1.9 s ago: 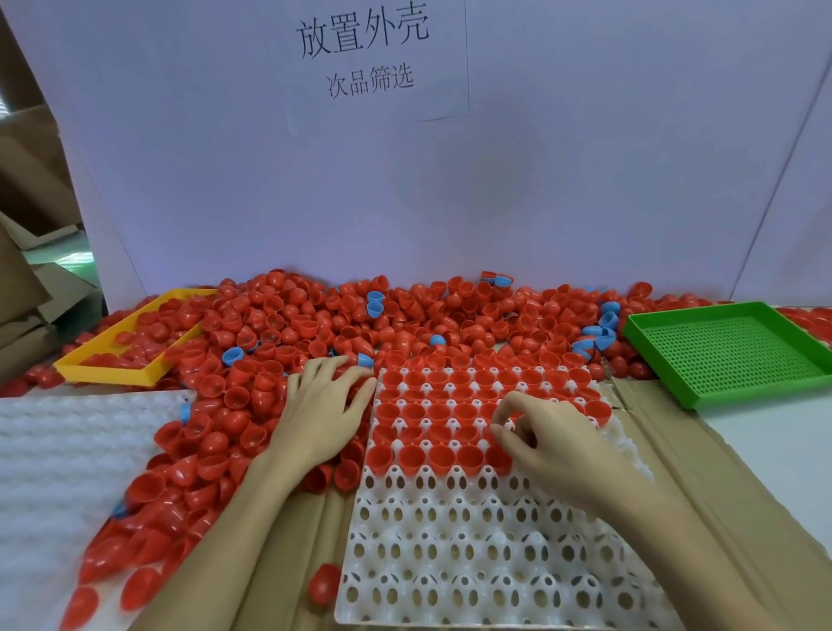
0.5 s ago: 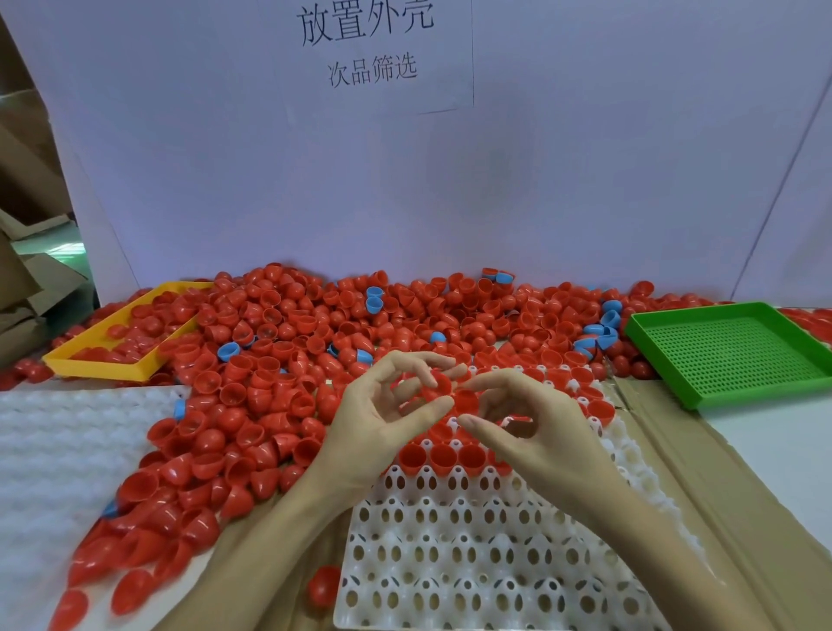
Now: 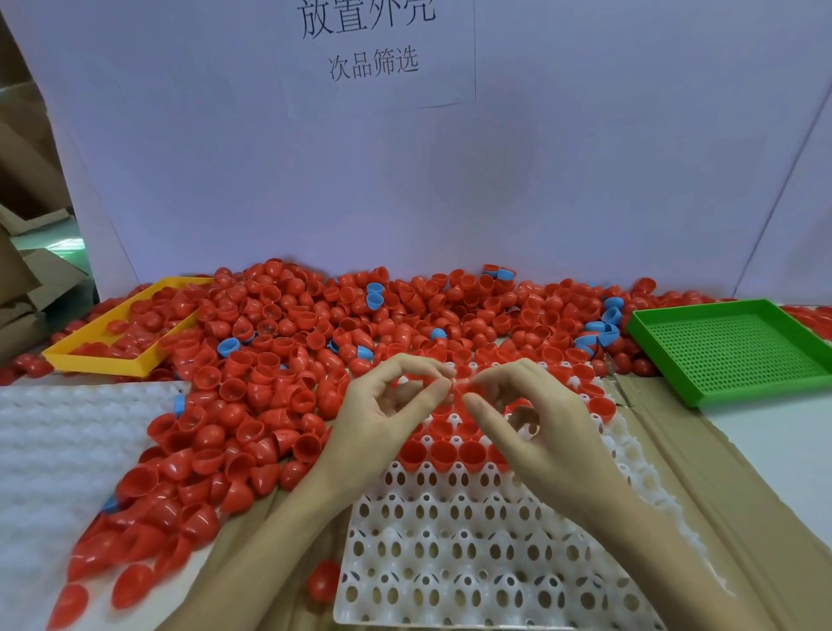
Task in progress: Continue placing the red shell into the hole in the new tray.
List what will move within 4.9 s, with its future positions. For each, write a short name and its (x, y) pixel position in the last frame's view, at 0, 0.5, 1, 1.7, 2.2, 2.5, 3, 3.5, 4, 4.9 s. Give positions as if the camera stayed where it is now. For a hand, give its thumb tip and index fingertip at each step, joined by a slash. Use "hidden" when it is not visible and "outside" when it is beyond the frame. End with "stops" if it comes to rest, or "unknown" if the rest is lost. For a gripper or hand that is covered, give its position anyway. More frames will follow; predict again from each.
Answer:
red hinged shell: (455, 392) (454, 406) (472, 410) (561, 413) (532, 446) stops
red hinged shell: hidden hidden hidden hidden hidden hidden (371, 381) (456, 398) (464, 386) (567, 397)
left hand: (443, 383)/(447, 372) (437, 368)/(457, 383) (455, 390)/(473, 381) (386, 351)/(403, 359) (358, 399)/(363, 380) (364, 399)/(366, 384) (361, 365)/(361, 358) (433, 389)/(456, 391) (459, 394)/(454, 367) (415, 368)/(439, 410)
right hand: (471, 398)/(467, 389) (457, 425)/(451, 385) (483, 394)/(467, 368) (512, 424)/(546, 419) (512, 429)/(549, 434) (514, 410)/(540, 432) (506, 396)/(508, 401) (462, 419)/(454, 389) (474, 403)/(465, 374) (548, 394)/(524, 358)

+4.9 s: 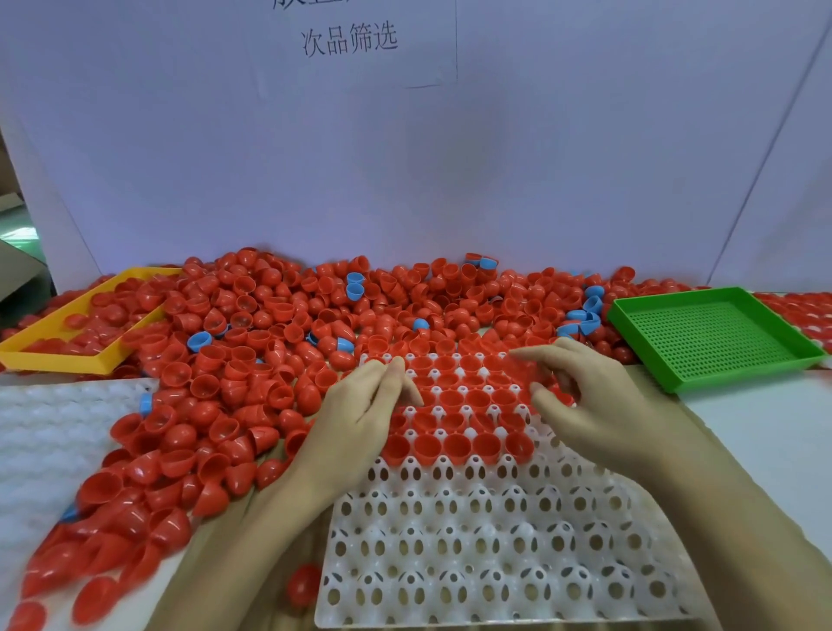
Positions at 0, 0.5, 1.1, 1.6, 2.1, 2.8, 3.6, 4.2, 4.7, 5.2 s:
red hinged shell: (551, 386) hidden hidden hidden (556, 434) stops
red hinged shell: hidden hidden hidden hidden (556, 334) (496, 385) (554, 389) (587, 423) (605, 435) (605, 435)
left hand: (397, 360)/(422, 403) (470, 446)/(489, 416) (474, 367)/(490, 407) (523, 318)/(510, 308) (529, 335)/(511, 332) (477, 397)/(469, 369) (447, 358)/(475, 386) (462, 396)/(465, 417) (475, 425)/(476, 426) (428, 317)/(434, 319)
right hand: (533, 384)/(508, 348) (511, 400)/(499, 358) (507, 396)/(498, 387) (512, 385)/(503, 383) (551, 336)/(561, 309) (488, 405)/(478, 367) (536, 368)/(517, 365) (574, 396)/(564, 402) (558, 404)/(560, 408) (545, 377)/(546, 396)

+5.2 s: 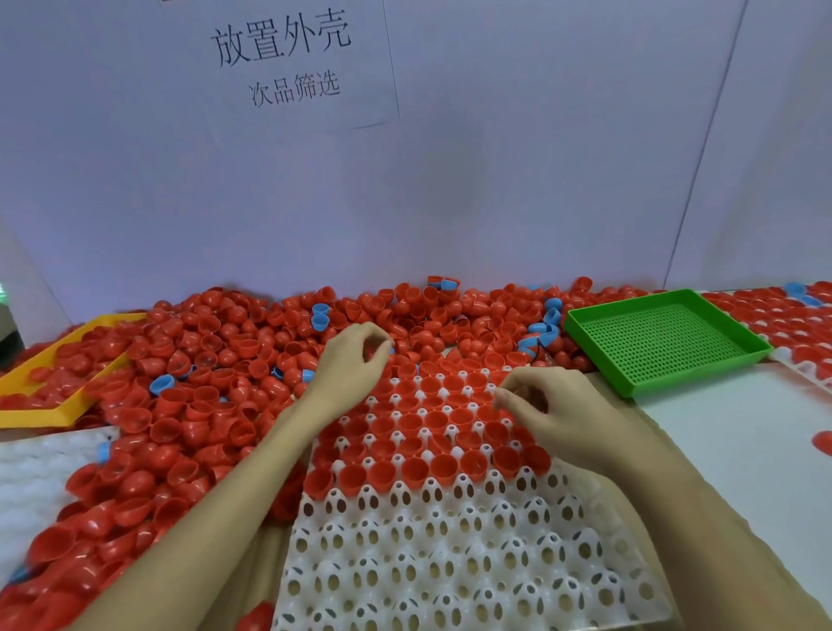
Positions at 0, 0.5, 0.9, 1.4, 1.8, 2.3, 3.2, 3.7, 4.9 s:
red hinged shell: hidden hidden hidden (411, 426) (400, 411) (399, 413) (538, 445) (538, 445) hidden
left hand: (386, 342)/(392, 344) (421, 318)/(417, 311) (404, 337)/(414, 327) (434, 440)/(396, 442) (408, 428)/(392, 389) (389, 398)/(412, 407) (365, 405)/(372, 404) (384, 421)/(389, 410) (323, 342)/(317, 335)
right hand: (494, 392)/(496, 411) (489, 394)/(491, 417) (481, 393)/(478, 405) (433, 424)/(418, 400) (426, 437)/(412, 396) (419, 430)/(408, 382) (528, 399)/(544, 406) (497, 397)/(506, 420) (484, 403)/(493, 427)

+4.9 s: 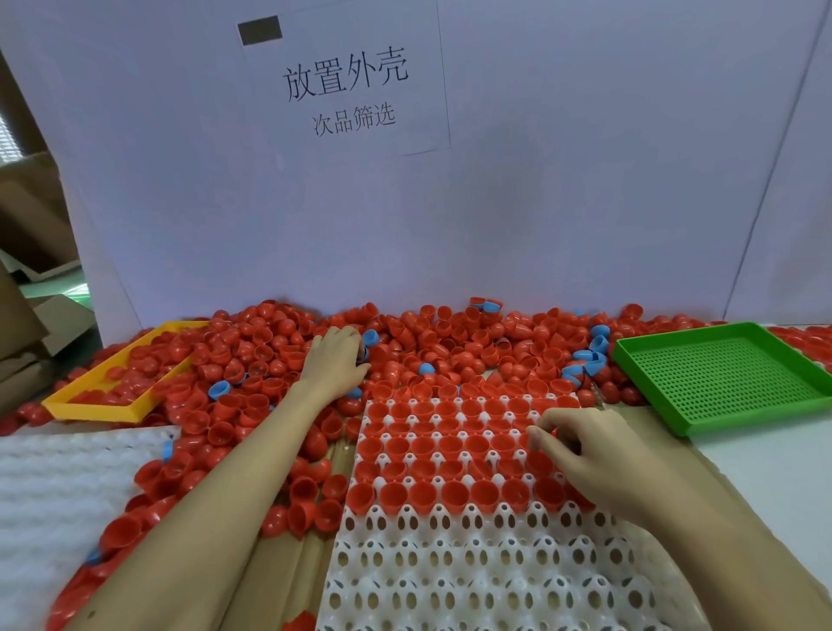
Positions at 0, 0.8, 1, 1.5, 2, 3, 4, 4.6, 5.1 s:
blue hinged shell: (368, 343) (459, 456) (453, 455) (452, 440) (442, 438) (344, 535) (347, 547) stops
red hinged shell: hidden hidden hidden hidden hidden hidden hidden (357, 392) (401, 452)
left hand: (366, 358)/(360, 351) (450, 474)/(450, 470) (461, 476)/(446, 441) (453, 455)/(433, 402) (424, 418)/(434, 435) (331, 382)/(320, 432) (352, 413)/(359, 398) (350, 405)/(357, 395) (405, 451)/(407, 431)
right hand: (527, 431)/(536, 457) (475, 452)/(457, 433) (470, 459)/(455, 437) (470, 442)/(457, 434) (458, 466)/(443, 425) (338, 579)/(338, 565) (347, 552)/(343, 551) (364, 508)/(354, 522) (410, 474)/(413, 420)

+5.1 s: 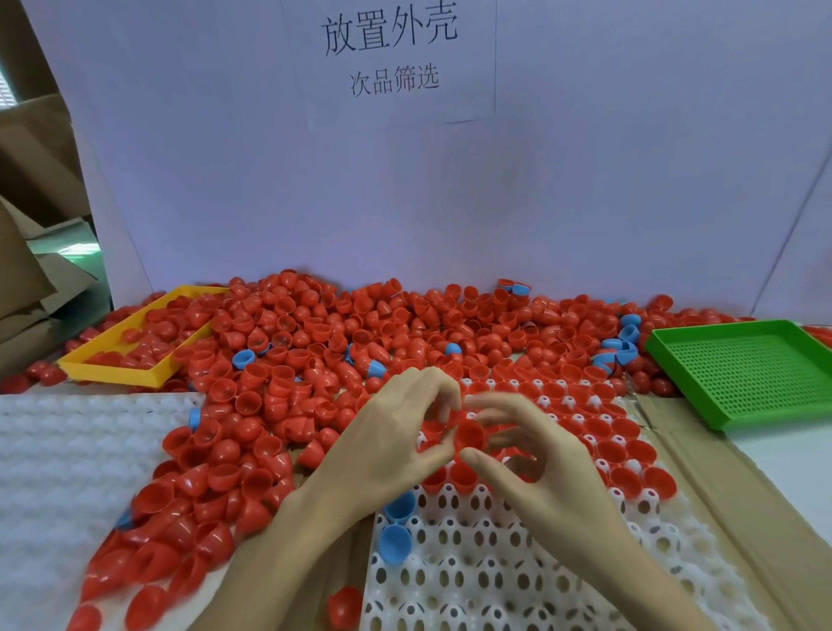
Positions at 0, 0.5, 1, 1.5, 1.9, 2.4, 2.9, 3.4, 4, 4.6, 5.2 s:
red hinged shell: (455, 432) (466, 418) (469, 412) (472, 436) (447, 520) (432, 527) stops
red hinged shell: hidden hidden hidden hidden hidden hidden (372, 399) (458, 390) (487, 408) (492, 400) (485, 416)
left hand: (452, 431)/(458, 411) (461, 423)/(461, 374) (462, 403)/(459, 380) (461, 388)/(474, 440) (413, 365)/(431, 409) (393, 391)/(394, 372) (366, 404)/(373, 389) (465, 402)/(472, 371) (477, 411)/(483, 388) (471, 405)/(484, 403) (473, 398)/(477, 397)
right hand: (462, 455)/(467, 400) (476, 440)/(470, 411) (499, 419)/(484, 403) (479, 440)/(471, 422) (438, 491)/(424, 481) (433, 492)/(421, 483) (481, 452)/(463, 459) (486, 435)/(503, 360) (495, 436)/(510, 368) (533, 401)/(516, 374) (483, 449)/(485, 413)

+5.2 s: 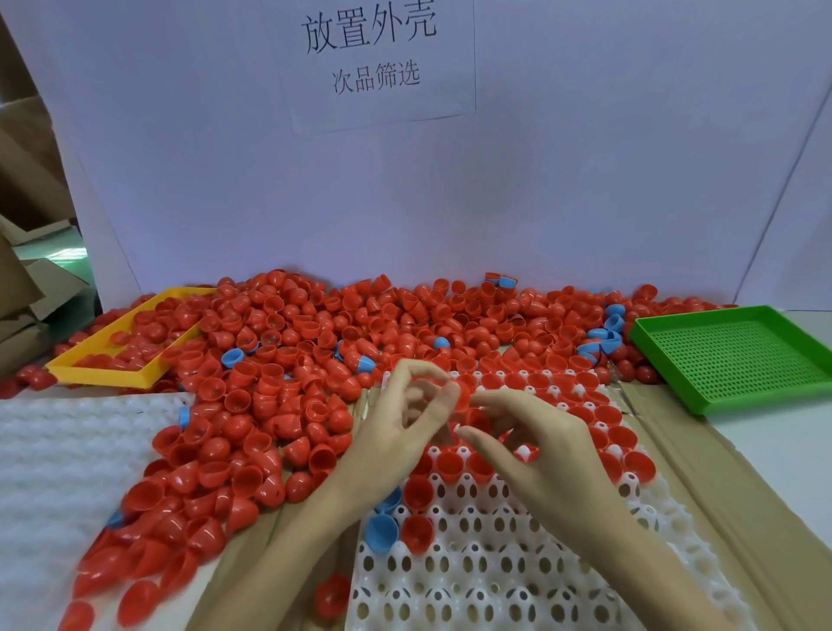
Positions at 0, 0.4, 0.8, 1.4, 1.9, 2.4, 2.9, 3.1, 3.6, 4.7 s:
red hinged shell: (468, 406) (450, 456) (451, 516) stops
red hinged shell: hidden hidden hidden hidden hidden (397, 357) (470, 402) (469, 415) (464, 404) (462, 415)
left hand: (454, 388)/(459, 387) (439, 379)/(454, 389) (414, 372)/(432, 400) (387, 369)/(386, 363) (388, 329)/(374, 321) (404, 339)/(396, 344) (478, 433)/(464, 422) (478, 443)/(459, 397) (462, 414)/(437, 366) (451, 392)/(434, 432)
right hand: (464, 437)/(467, 402) (447, 467)/(456, 463) (435, 553)/(452, 526) (439, 474)/(465, 507) (447, 463)/(472, 502) (450, 453)/(470, 494) (484, 421)/(480, 369) (483, 428)/(471, 393) (481, 430)/(484, 369) (475, 435)/(467, 415)

